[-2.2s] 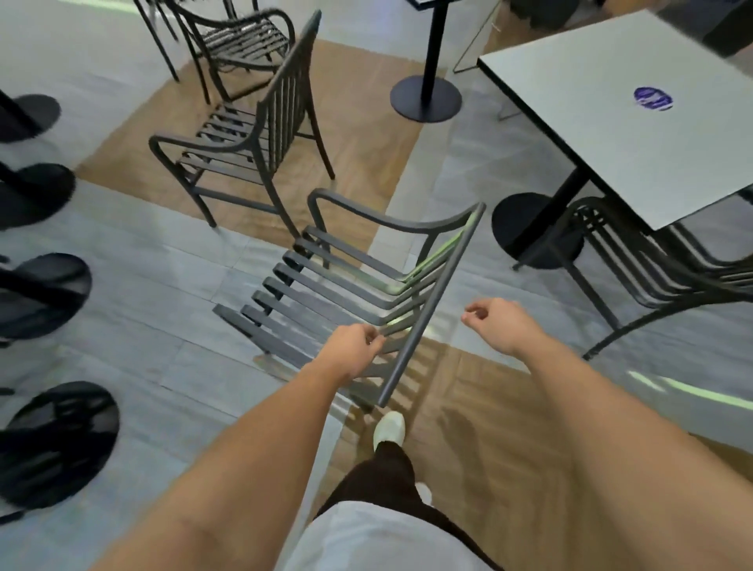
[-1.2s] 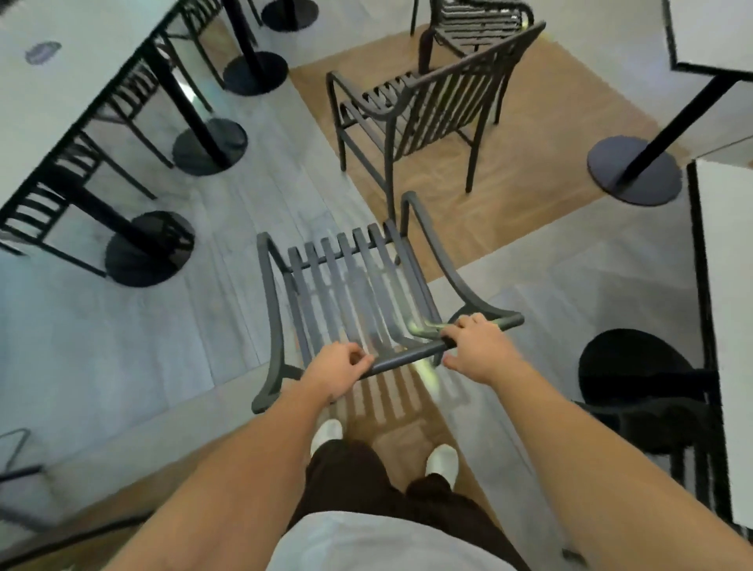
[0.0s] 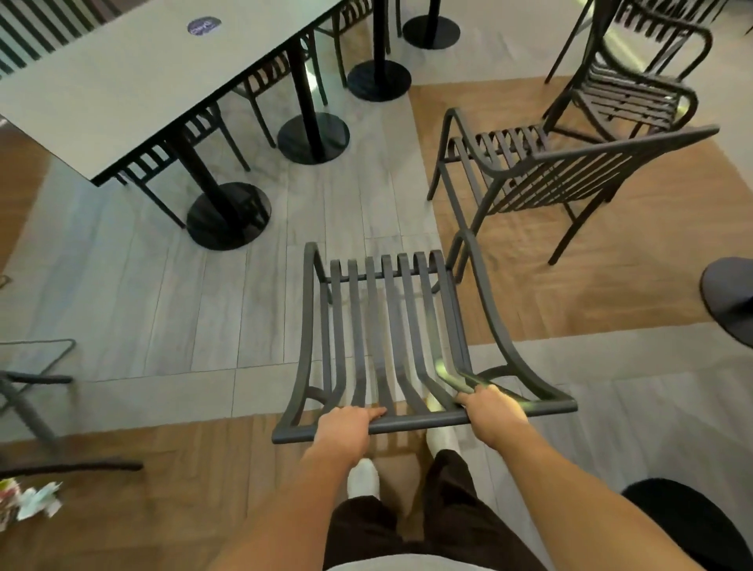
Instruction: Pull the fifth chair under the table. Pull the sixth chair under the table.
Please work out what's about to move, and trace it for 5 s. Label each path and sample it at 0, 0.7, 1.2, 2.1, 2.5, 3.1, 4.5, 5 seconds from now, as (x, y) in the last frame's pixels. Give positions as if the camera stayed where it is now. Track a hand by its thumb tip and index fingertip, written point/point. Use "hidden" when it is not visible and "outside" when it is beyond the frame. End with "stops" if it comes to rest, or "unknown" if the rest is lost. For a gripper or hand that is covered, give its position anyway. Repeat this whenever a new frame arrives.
dark slatted metal armchair: (388, 341) (358, 303) (320, 270) (269, 214) (260, 206) (255, 196) (265, 199) (265, 199)
left hand: (359, 425)/(387, 399) (355, 364)/(372, 335) (319, 294)/(329, 275) (252, 209)/(264, 195) (249, 201)/(258, 188) (260, 165)/(260, 168) (553, 128)/(543, 138) (600, 149)/(583, 151)
right hand: (480, 410)/(460, 397) (450, 309)/(435, 318) (391, 242)/(376, 250) (320, 157)/(306, 170) (308, 151)/(294, 161) (304, 133)/(297, 136) (619, 111)/(612, 118) (648, 136)/(638, 135)

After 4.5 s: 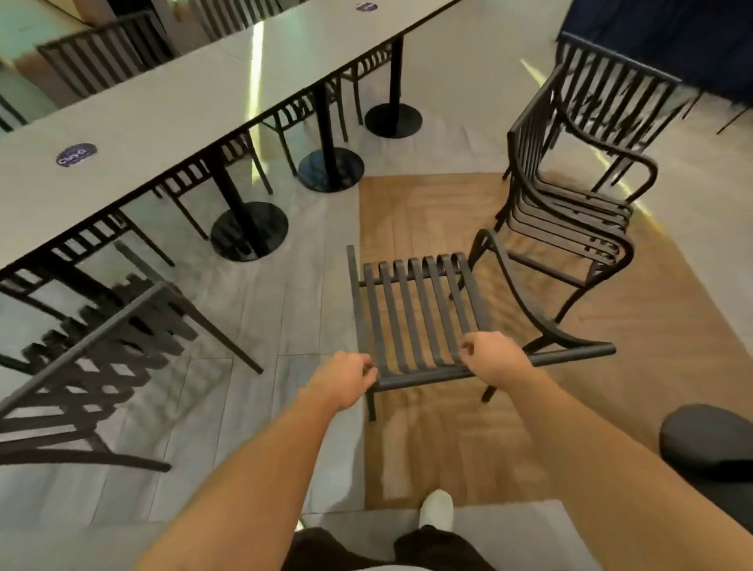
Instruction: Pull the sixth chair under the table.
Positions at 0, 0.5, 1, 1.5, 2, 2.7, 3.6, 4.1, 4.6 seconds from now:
dark slatted metal armchair: (429, 324) (437, 322) (435, 330) (437, 310) (408, 304) (343, 270) (291, 232) (281, 227) (274, 226)
left hand: (375, 368)/(371, 371) (445, 389)/(437, 374) (417, 385)/(435, 365) (430, 351)/(445, 336) (429, 349)/(436, 329) (347, 287)/(355, 269) (285, 225)/(287, 215) (291, 212)/(286, 210) (324, 177)/(321, 174)
right hand: (463, 349)/(461, 350) (513, 370)/(506, 359) (517, 365)/(507, 356) (524, 329)/(512, 328) (501, 298)/(494, 305) (416, 240)/(403, 243) (340, 183)/(331, 188) (331, 176)/(323, 181) (360, 155)/(348, 157)

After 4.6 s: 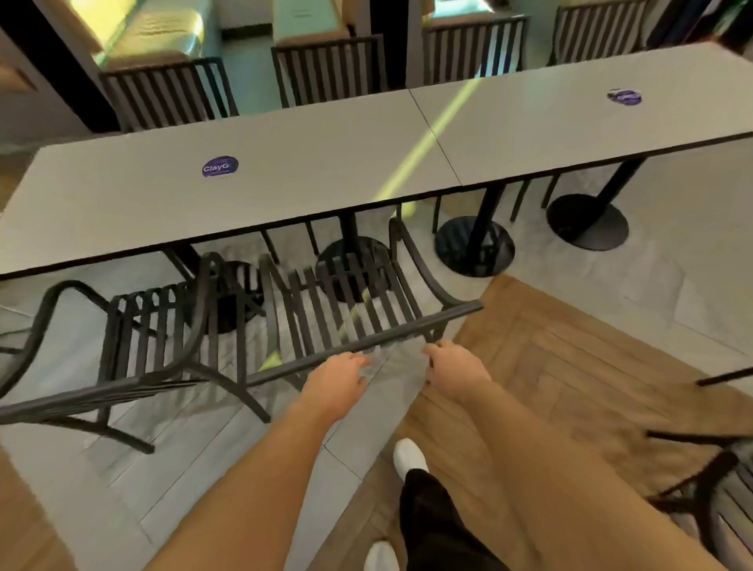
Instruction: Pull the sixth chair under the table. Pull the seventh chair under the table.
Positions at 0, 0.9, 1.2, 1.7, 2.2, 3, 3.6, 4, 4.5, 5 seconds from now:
dark slatted metal armchair: (712, 494) (712, 494) (712, 494) (712, 494) (712, 494) (734, 549) (729, 567) (720, 563) (724, 562) (719, 555)
left hand: (362, 372)/(368, 356) (565, 514)/(565, 503) (669, 545)/(664, 534) (719, 465)/(722, 458) (730, 345)/(735, 352) outside outside outside outside outside
right hand: (433, 364)/(423, 347) outside outside outside outside outside outside outside outside outside

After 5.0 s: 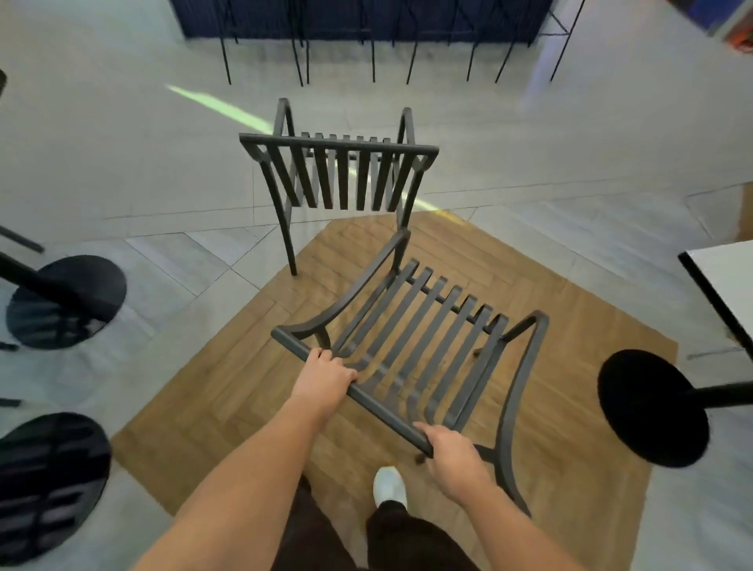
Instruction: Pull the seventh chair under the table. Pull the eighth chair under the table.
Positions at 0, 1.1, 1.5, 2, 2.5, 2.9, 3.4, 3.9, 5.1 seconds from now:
dark slatted metal armchair: (414, 351) (323, 400) (284, 412) (230, 441) (190, 452) (152, 465) (133, 474) (112, 479) (85, 429)
left hand: (339, 381)/(353, 371) (291, 568)/(297, 559) outside/(280, 564) (270, 554)/(270, 551) (207, 510)/(209, 506) (150, 523)/(150, 520) (135, 526)/(135, 516) (72, 466)/(65, 479) (328, 176)/(320, 183)
right hand: (433, 451)/(413, 415) (422, 498)/(386, 493) (378, 449)/(344, 466) (304, 405)/(283, 436) (219, 377)/(196, 406) (157, 379)/(139, 415) (128, 388)/(116, 421) (101, 403)/(95, 401) (375, 143)/(370, 148)

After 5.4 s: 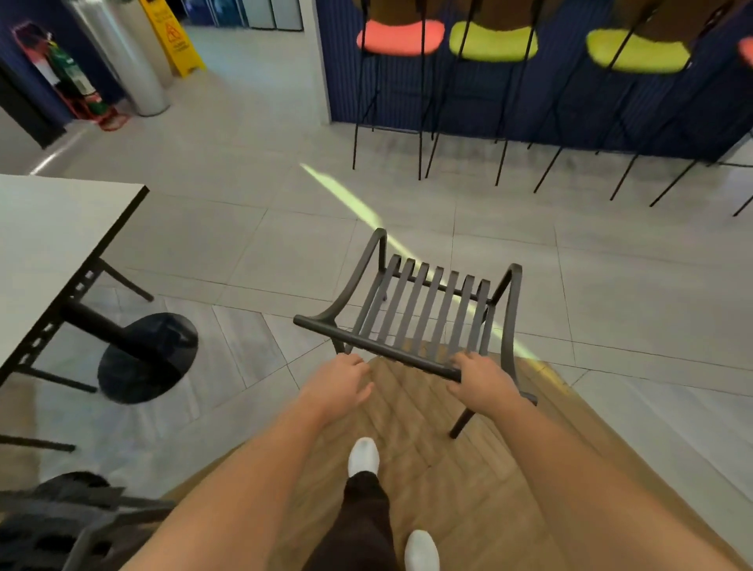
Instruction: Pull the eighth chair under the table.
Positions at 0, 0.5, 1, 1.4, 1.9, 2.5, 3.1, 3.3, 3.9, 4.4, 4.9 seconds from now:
dark slatted metal armchair: (421, 318) (419, 310) (427, 303) (420, 296) (368, 328) (311, 371) (266, 359) (251, 349) (199, 343) (189, 349) (168, 343)
left hand: (373, 381)/(371, 364) (355, 345)/(360, 336) (374, 335)/(379, 340) (400, 342)/(401, 342) (379, 391)/(379, 388) (337, 437)/(334, 432) (298, 400)/(296, 402) (285, 378)/(284, 378) (220, 361)/(221, 363) (211, 369)/(206, 371) (176, 306)/(164, 324)
right hand: (448, 382)/(449, 362) (439, 378)/(440, 366) (474, 356)/(453, 347) (493, 325)/(478, 329) (454, 326)/(439, 337) (398, 351)/(391, 357) (340, 317)/(334, 328) (319, 296)/(313, 309) (255, 282)/(248, 296) (237, 289)/(227, 305) (200, 259)/(200, 259)

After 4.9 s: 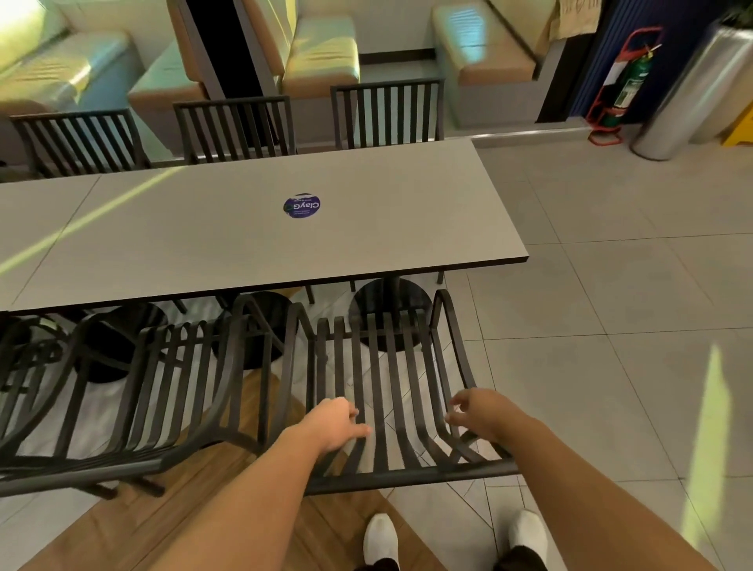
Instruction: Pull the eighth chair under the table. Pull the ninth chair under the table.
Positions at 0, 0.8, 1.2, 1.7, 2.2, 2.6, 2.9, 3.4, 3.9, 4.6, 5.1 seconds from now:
left hand: (372, 428)/(356, 411) (590, 357)/(575, 355) (587, 278)/(574, 283) (544, 140)/(540, 150) (504, 97)/(505, 104) (473, 70)/(472, 76) (441, 55)/(438, 61) (400, 40)/(398, 48) (401, 50)/(402, 57) (404, 64)/(408, 70) (408, 71)/(410, 73)
right hand: (445, 416)/(451, 403) (665, 357)/(658, 350) (650, 276)/(641, 273) (602, 132)/(598, 136) (542, 88)/(539, 93) (500, 46)/(495, 51) (461, 35)/(455, 40) (415, 21)/(411, 27) (398, 32)/(393, 40) (381, 42)/(375, 51) (374, 58)/(367, 68)

